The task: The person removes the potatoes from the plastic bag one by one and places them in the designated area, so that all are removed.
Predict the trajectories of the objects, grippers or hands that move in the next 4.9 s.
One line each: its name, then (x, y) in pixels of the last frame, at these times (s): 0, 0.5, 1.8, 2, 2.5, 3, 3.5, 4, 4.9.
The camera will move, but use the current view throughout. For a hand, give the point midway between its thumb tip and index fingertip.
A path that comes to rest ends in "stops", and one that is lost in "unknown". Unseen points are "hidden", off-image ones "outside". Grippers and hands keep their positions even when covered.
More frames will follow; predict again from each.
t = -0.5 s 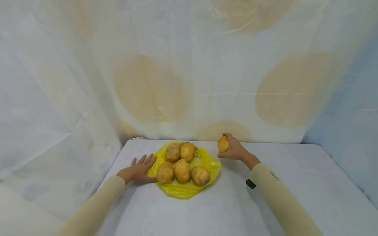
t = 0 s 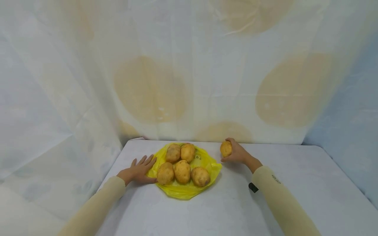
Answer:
right hand: (224, 149) (224, 151) (224, 152) (224, 152) (224, 152) (227, 145) (229, 143) (222, 144) (201, 148)

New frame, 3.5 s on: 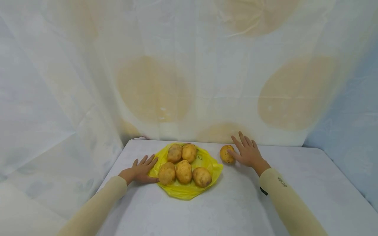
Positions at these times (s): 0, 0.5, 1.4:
right hand: (231, 144) (223, 145) (203, 148)

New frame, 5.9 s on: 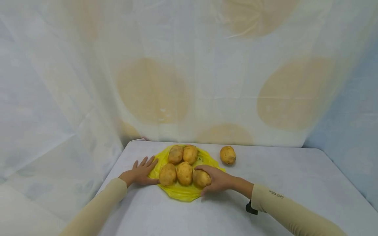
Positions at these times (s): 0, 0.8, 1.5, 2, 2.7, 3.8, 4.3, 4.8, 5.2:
yellow-brown potato: (201, 178) (207, 170) (224, 152) (235, 147) (244, 147) (243, 153) stops
right hand: (198, 181) (203, 172) (218, 153) (229, 147) (240, 148) (240, 154) stops

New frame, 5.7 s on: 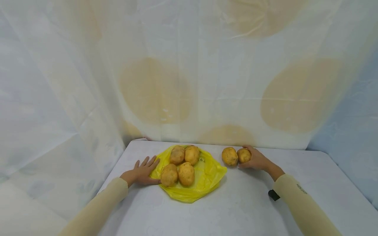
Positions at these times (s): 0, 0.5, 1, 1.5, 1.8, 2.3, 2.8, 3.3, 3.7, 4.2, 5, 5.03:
right hand: (241, 156) (241, 156) (242, 152) (252, 144) (255, 146) (258, 148) (251, 147) (245, 147) (238, 145) (223, 148) (211, 153) (211, 153)

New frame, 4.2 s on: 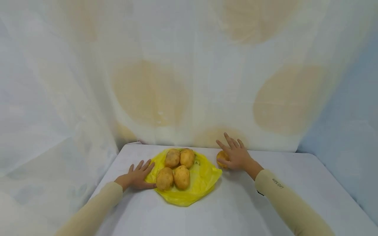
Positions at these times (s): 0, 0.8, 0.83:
right hand: (218, 150) (206, 156) (206, 156)

